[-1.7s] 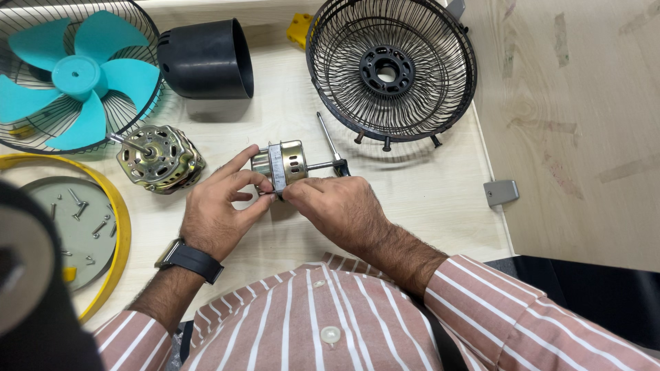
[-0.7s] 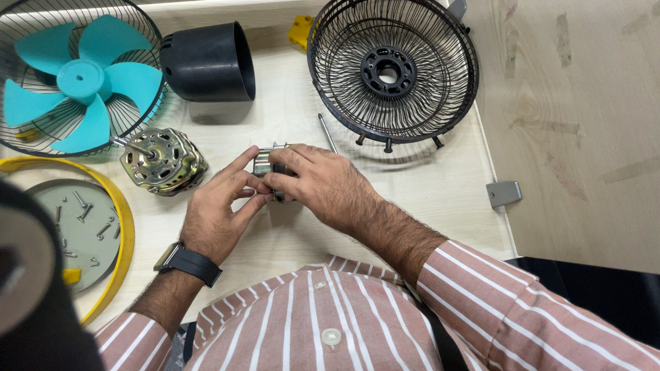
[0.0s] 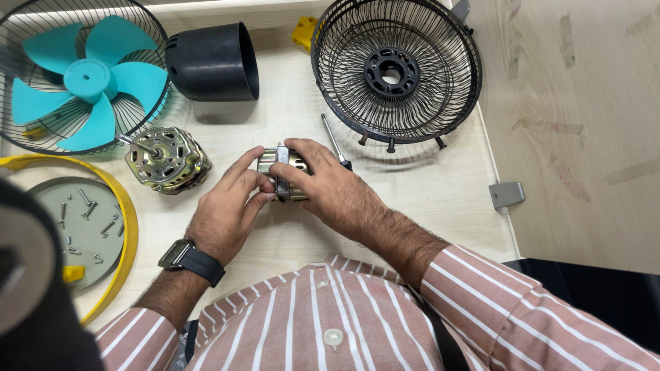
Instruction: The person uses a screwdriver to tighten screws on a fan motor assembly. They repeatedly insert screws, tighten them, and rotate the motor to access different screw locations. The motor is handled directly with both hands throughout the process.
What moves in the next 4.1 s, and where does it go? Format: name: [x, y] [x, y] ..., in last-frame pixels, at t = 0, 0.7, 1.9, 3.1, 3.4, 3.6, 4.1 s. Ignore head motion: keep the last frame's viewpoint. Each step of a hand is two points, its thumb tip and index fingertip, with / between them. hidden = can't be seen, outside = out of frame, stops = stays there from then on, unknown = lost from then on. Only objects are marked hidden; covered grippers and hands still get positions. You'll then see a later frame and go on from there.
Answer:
brass and silver fan motor with gray band: [283, 173] [286, 190] [280, 185] stops
left hand: [267, 196]/[262, 189] [274, 172]/[269, 171] [267, 161]/[265, 161] [126, 196]/[123, 194] [112, 216]/[104, 201] [127, 226]/[108, 207] [125, 213]/[117, 216]
right hand: [302, 198]/[273, 167] [293, 192]/[281, 159] [287, 175]/[289, 162] [292, 175]/[294, 167] stops

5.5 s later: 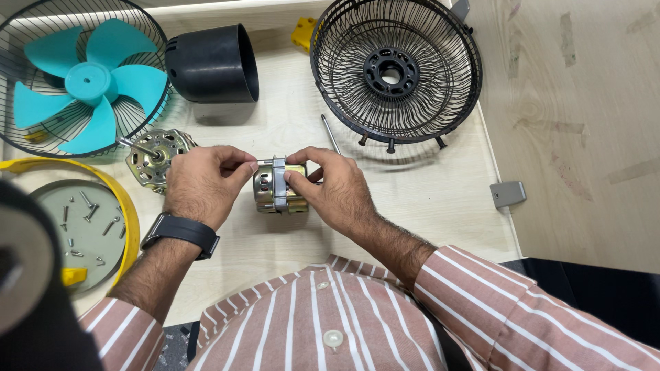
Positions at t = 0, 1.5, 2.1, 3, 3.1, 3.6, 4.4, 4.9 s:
left hand: [254, 168]/[251, 164] [264, 161]/[265, 157] [261, 161]/[264, 155] [267, 160]/[259, 165] [268, 158]/[260, 165] [263, 163]/[257, 165] [264, 165]/[262, 160] [266, 167]/[264, 161]

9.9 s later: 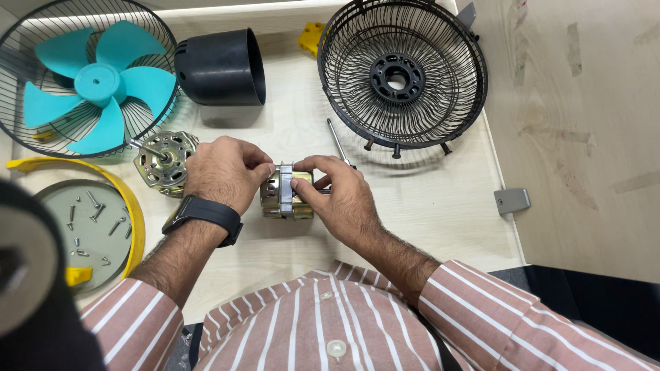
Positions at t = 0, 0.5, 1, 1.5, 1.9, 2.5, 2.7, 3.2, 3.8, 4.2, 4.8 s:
left hand: [269, 169]/[268, 167] [272, 172]/[270, 165] [270, 173]/[271, 166] [270, 169]/[270, 162] [273, 165]/[272, 147] [270, 169]/[271, 155] [270, 168]/[271, 162] stops

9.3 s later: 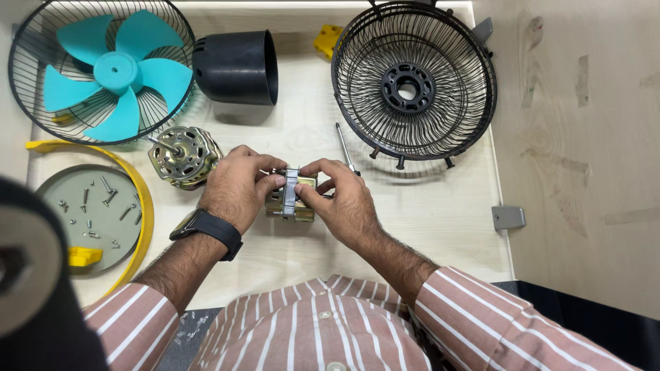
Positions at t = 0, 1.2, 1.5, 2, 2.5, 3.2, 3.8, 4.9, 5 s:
left hand: [282, 181]/[281, 169] [287, 182]/[284, 169] [286, 182]/[281, 169] [286, 180]/[279, 164] [287, 180]/[282, 172] [289, 179]/[284, 163] [289, 185]/[285, 161] [282, 218]/[285, 161] [280, 219]/[284, 162]

